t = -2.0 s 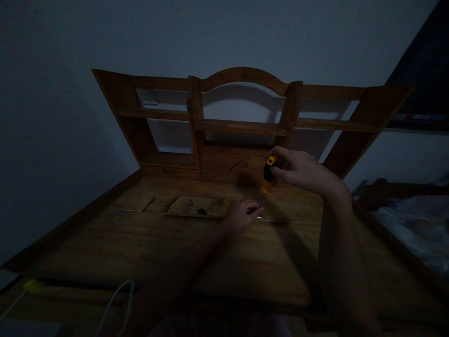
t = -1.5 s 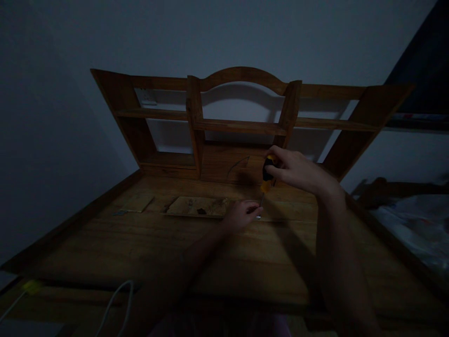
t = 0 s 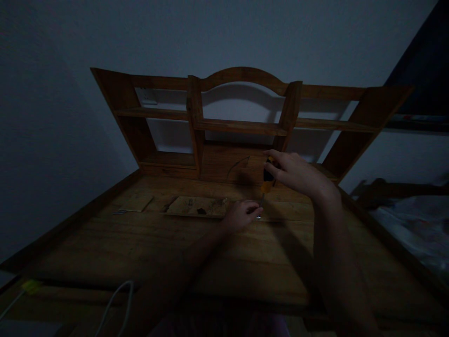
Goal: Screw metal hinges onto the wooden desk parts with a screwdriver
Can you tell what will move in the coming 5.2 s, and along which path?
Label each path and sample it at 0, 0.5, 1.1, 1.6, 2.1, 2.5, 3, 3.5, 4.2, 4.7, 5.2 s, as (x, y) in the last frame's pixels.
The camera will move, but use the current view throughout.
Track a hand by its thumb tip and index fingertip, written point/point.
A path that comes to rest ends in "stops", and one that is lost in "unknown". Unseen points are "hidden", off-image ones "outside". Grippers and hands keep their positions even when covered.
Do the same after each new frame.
right hand: (265, 164)/(262, 159) (263, 161)/(257, 154) (263, 162)/(258, 151) (258, 164)/(260, 159) (262, 169)/(260, 155) (265, 170)/(263, 148) (258, 167)/(265, 161) stops

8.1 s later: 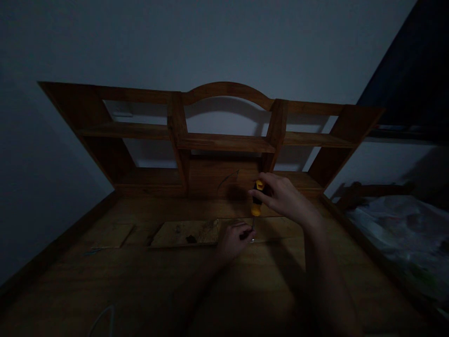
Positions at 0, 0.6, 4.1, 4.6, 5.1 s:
yellow and black screwdriver: (257, 204) (258, 206) (282, 267) (286, 268) (289, 268)
small wooden board: (114, 236) (114, 236) (252, 251) (277, 261) (261, 263)
left hand: (255, 232)/(254, 237) (255, 232)/(255, 237) (243, 259)/(256, 251) (262, 273)/(258, 266) (251, 264)/(250, 266)
right hand: (251, 192)/(257, 189) (255, 195)/(253, 187) (266, 265)/(271, 284) unknown

